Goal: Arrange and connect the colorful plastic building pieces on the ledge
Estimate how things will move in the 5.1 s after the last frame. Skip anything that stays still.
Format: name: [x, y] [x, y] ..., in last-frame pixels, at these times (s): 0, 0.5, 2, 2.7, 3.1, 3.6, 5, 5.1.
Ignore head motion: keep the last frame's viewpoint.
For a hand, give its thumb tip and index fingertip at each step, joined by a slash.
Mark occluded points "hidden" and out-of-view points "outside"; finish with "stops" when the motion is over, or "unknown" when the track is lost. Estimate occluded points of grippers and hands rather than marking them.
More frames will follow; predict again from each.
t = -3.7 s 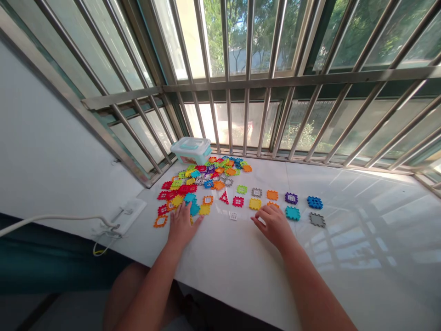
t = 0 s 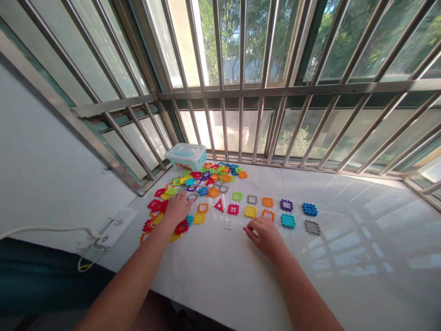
gray square building piece: hidden hidden [254, 220] [271, 220] [314, 227] stops
left hand: [191, 200]/[188, 194] [185, 192]/[182, 195] [250, 224]/[245, 215] [247, 227]/[245, 223] [249, 227]/[247, 228] stops
right hand: [246, 228]/[251, 233] [246, 228]/[251, 233] [256, 217]/[254, 214] [271, 228]/[269, 212] [315, 233]/[309, 220] stops

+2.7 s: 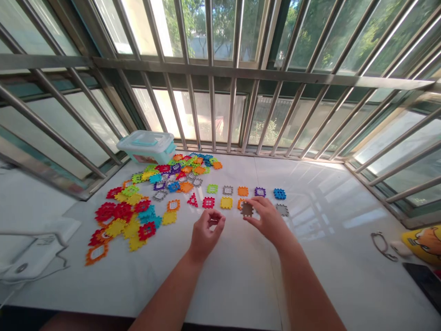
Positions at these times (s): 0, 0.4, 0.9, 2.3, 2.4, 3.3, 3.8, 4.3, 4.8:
gray square building piece: [247, 210] [283, 210] [282, 209] [282, 209] stops
right hand: [246, 217]/[244, 201] [284, 215]/[279, 204] [283, 215]/[278, 203] [283, 217]/[278, 206] [283, 217]/[277, 205] [286, 218]/[278, 206] [284, 213]/[279, 206] [284, 215]/[281, 214] [286, 216]/[284, 218]

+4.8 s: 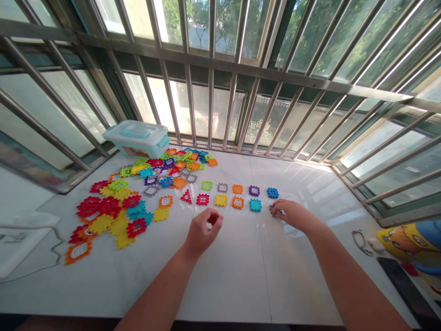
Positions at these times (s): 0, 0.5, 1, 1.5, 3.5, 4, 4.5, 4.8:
blue square window piece: [202, 153] [202, 153] [202, 153] [202, 153] [200, 151] [205, 194] [214, 218] [215, 218]
left hand: [221, 218]/[219, 221] [221, 218]/[218, 221] [220, 218]/[218, 221] [220, 218]/[218, 221] [228, 244]/[226, 245] [225, 270]/[220, 270] [223, 281]/[220, 277] [226, 282]/[221, 276]
right hand: [278, 215]/[276, 216] [277, 217]/[275, 216] [278, 216]/[275, 216] [276, 215]/[273, 214] [200, 155]/[203, 152] [210, 202]/[209, 192] [218, 226]/[217, 218] [217, 227]/[218, 222]

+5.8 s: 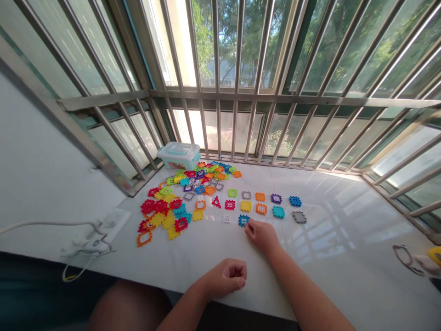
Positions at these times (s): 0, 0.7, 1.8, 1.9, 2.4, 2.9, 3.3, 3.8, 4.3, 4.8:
orange square piece with white window: [144, 238] [147, 238] [168, 231] [181, 232] [229, 241] [230, 241] [234, 237] [261, 206] stops
left hand: [248, 286]/[240, 283] [155, 239]/[152, 236] [173, 235]/[166, 225] [184, 238]/[179, 226] [225, 252]/[231, 234] [214, 231]/[209, 240] [215, 226]/[213, 233] stops
right hand: [247, 225]/[251, 231] [247, 225]/[251, 231] [247, 224]/[251, 231] [247, 224]/[251, 231] [247, 224]/[251, 231] [231, 246]/[229, 234] [237, 243]/[232, 234] [262, 209]/[263, 202] stops

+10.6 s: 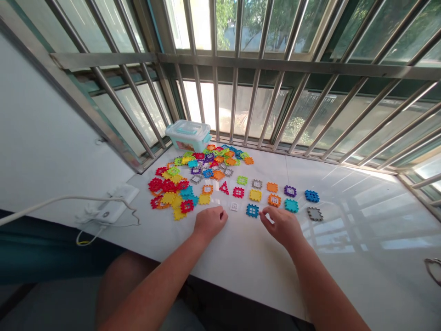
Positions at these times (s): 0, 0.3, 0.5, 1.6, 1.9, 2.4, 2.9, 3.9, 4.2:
left hand: [222, 212]/[220, 218] [222, 213]/[220, 218] [222, 212]/[220, 218] [184, 197]/[187, 207] [222, 217]/[219, 223] [168, 205]/[165, 213] [157, 205]/[162, 213] [191, 212]/[198, 225] [191, 210]/[196, 224]
right hand: [262, 214]/[264, 217] [261, 225]/[264, 231] stops

